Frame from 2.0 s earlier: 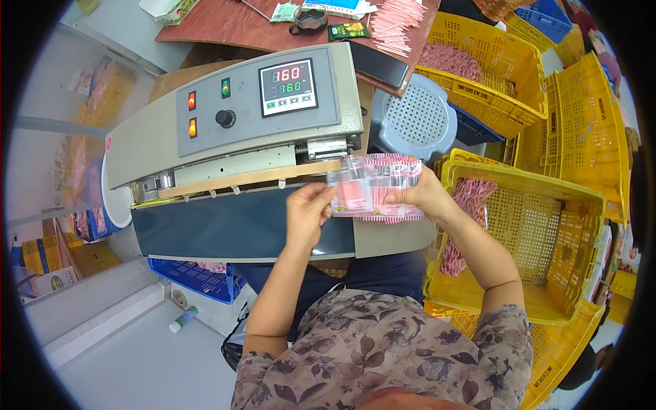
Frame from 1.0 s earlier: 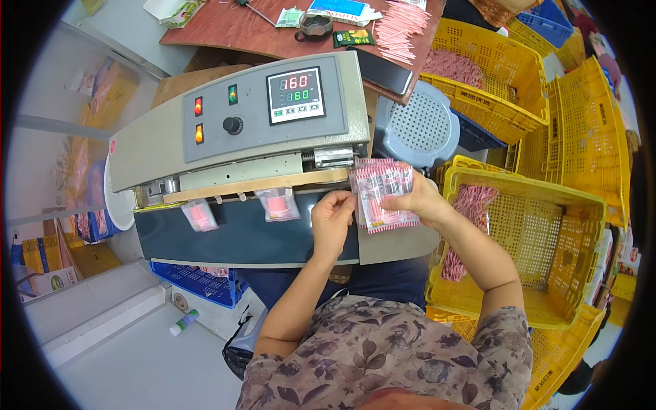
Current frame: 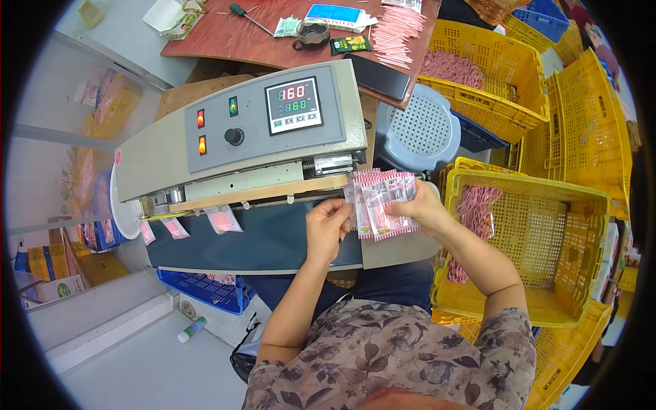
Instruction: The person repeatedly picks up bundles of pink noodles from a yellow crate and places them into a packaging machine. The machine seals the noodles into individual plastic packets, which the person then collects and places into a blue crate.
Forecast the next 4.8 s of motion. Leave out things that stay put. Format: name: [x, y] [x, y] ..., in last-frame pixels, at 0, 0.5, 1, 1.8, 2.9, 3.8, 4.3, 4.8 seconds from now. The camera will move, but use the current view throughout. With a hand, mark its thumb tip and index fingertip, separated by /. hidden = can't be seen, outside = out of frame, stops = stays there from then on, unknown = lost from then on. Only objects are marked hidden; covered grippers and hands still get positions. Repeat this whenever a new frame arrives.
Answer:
stack of pink striped packets: [387, 204] [389, 201] [386, 200] [403, 203] [388, 242] [391, 235] [393, 221] [394, 202]
small pink noodle packet: [356, 205] [314, 208] [239, 220] [169, 249] [380, 201] [297, 206] [226, 218] [226, 218]
small pink noodle packet: hidden hidden [350, 206] [286, 232] [286, 232] [286, 232] [333, 205] [156, 234]
left hand: [350, 205]/[351, 204] [322, 213]/[320, 211] [339, 204]/[340, 204] [176, 256]/[174, 253] [379, 222]/[372, 215] [332, 212]/[327, 205] [317, 203]/[318, 201] [344, 201]/[344, 201]
right hand: [387, 210]/[384, 186] [391, 208]/[391, 182] [382, 207]/[384, 180] [408, 210]/[414, 184] [400, 252]/[390, 217] [406, 240]/[394, 213] [405, 227]/[396, 200] [395, 208]/[394, 180]

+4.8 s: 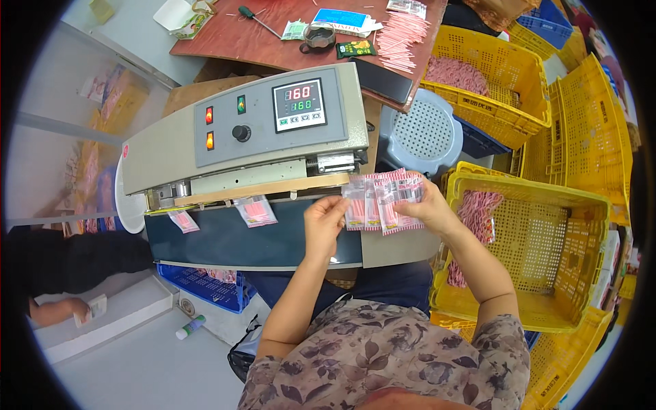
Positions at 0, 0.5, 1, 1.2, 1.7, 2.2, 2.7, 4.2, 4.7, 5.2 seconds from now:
small pink noodle packet: [359, 205] [283, 209] [283, 209] [283, 209] [283, 209] hidden hidden hidden hidden hidden
small pink noodle packet: hidden [365, 201] [297, 205] [297, 205] [297, 205] [297, 205] hidden hidden hidden hidden
small pink noodle packet: hidden hidden hidden hidden [334, 206] [254, 211] [254, 211] hidden hidden hidden
small pink noodle packet: hidden hidden hidden hidden hidden [346, 202] [263, 211] hidden hidden hidden
small pink noodle packet: hidden hidden hidden hidden hidden hidden [356, 203] [172, 220] hidden hidden
left hand: [347, 200]/[347, 200] [362, 203]/[362, 202] [345, 223]/[337, 214] [369, 218]/[365, 207] [315, 205]/[313, 204] [329, 204]/[330, 204] [340, 203]/[340, 204] [314, 203]/[314, 199] [251, 228]/[251, 226] [273, 229]/[271, 229]
right hand: [397, 207]/[396, 180] [388, 206]/[387, 179] [394, 218]/[395, 192] [394, 220]/[391, 198] [387, 204]/[382, 187] [385, 203]/[380, 187] [378, 204]/[375, 186] [401, 216]/[394, 210] [496, 255]/[502, 246] [486, 241]/[487, 231]

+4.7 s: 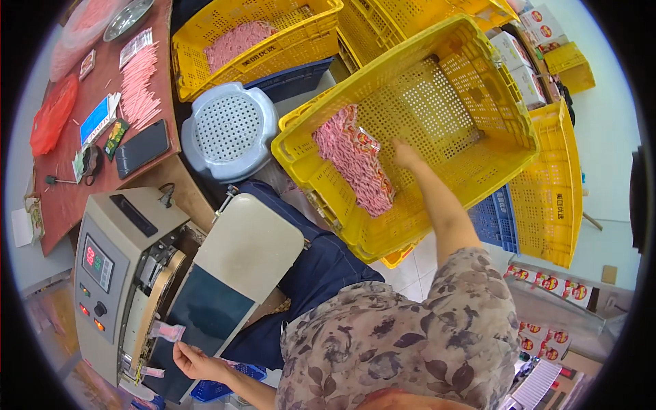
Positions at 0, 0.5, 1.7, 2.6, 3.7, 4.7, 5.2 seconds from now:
stack of pink packets with red print: hidden hidden hidden hidden [378, 152] [223, 262] [253, 263]
left hand: [178, 344]/[178, 342] [187, 334]/[187, 333] [211, 322]/[211, 321] [219, 318]/[217, 315] [225, 312]/[224, 310] [231, 264]/[215, 246] [255, 272]/[216, 253]
right hand: [395, 154]/[393, 141] [375, 150]/[369, 142] [351, 112]/[355, 111] [356, 166]/[361, 142] [381, 150]/[383, 129] [207, 251]/[205, 232] [259, 261]/[223, 223]

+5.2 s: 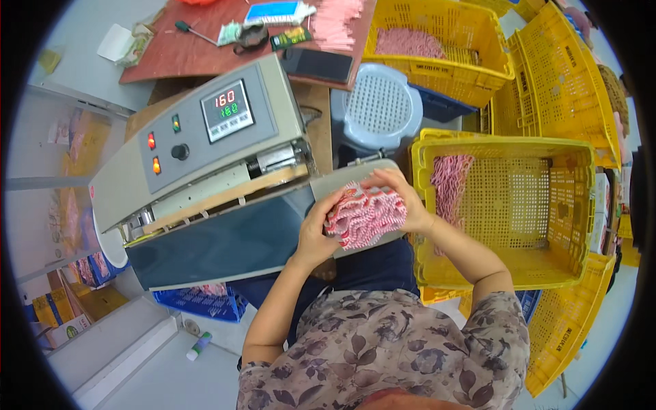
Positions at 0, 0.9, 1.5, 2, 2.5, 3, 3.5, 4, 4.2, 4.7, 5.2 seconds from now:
stack of pink packets with red print: [366, 215] [355, 211] [358, 214] [358, 212] [365, 214] [359, 216] [361, 215] [365, 212] [366, 216] [370, 213] [352, 199]
thin pink stick: hidden hidden hidden hidden hidden hidden hidden [357, 28] [341, 19] hidden hidden
left hand: [355, 224]/[341, 185] [353, 231]/[340, 194] [353, 232]/[337, 189] [356, 232]/[329, 184] [365, 231]/[345, 191] [368, 229]/[345, 188] [366, 226]/[346, 187] [365, 228]/[342, 189] [364, 231]/[342, 193] [366, 229]/[350, 196] [346, 221]/[333, 193]
right hand: [370, 218]/[372, 167] [368, 224]/[356, 189] [368, 226]/[362, 172] [369, 231]/[363, 174] [382, 236]/[380, 164] [380, 208]/[380, 202] [382, 204]/[383, 199] [363, 26]/[367, 30] [350, 23]/[355, 24] [394, 241]/[392, 160] [366, 220]/[357, 182]

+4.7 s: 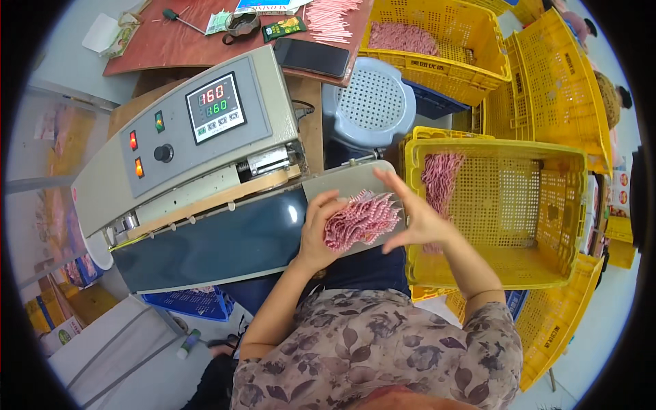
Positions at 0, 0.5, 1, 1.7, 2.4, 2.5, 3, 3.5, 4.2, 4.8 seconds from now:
stack of pink packets with red print: [362, 219] [344, 205] [340, 201] [345, 185] [342, 188] [340, 186] [338, 187] [336, 186] [344, 191] [340, 195]
small pink noodle packet: hidden hidden hidden [264, 213] [161, 245] [161, 245] [161, 245] [161, 245] hidden hidden
small pink noodle packet: hidden hidden hidden hidden hidden [302, 200] [233, 217] [233, 217] [233, 217] hidden
left hand: [358, 235]/[342, 202] [337, 227]/[324, 199] [305, 225]/[301, 218] [262, 211]/[262, 212] [306, 198]/[309, 198] [296, 198]/[299, 198] [297, 198]/[297, 195] [296, 201]/[296, 201] [310, 200]/[313, 196] [301, 198]/[306, 196]
right hand: [387, 248]/[386, 166] [358, 226]/[349, 188] [348, 219]/[350, 181] [349, 197]/[345, 165] [349, 199]/[343, 166] [345, 197]/[340, 166] [344, 198]/[338, 169] [340, 197]/[336, 166] [347, 210]/[342, 176] [343, 208]/[338, 179]

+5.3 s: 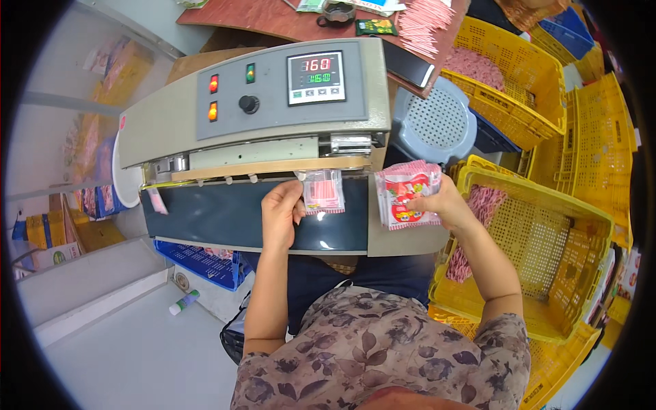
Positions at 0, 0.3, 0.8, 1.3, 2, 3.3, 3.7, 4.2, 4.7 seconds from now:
stack of pink packets with red print: [409, 195] [411, 201] [391, 209] [397, 220] [425, 204] [400, 185] stops
small pink noodle packet: [322, 192] [268, 194] [202, 202] [367, 193] [373, 184] [186, 196] [186, 196] hidden hidden
small pink noodle packet: hidden hidden hidden hidden hidden [371, 185] [335, 187] stops
small pink noodle packet: hidden hidden hidden hidden hidden hidden hidden [336, 189] [250, 191]
left hand: [300, 185]/[305, 185] [261, 195]/[260, 191] [200, 214]/[208, 207] [366, 210]/[367, 195] [362, 187]/[363, 186] [366, 189]/[366, 188] [317, 188]/[316, 186] [317, 189]/[316, 190] [337, 187]/[339, 185]
right hand: [411, 205]/[407, 180] [411, 211]/[407, 185] [389, 225]/[383, 199] [393, 246]/[393, 218] [424, 220]/[421, 193] [405, 198]/[401, 178] [407, 196]/[402, 176] [403, 201]/[396, 181] [399, 197]/[396, 177]

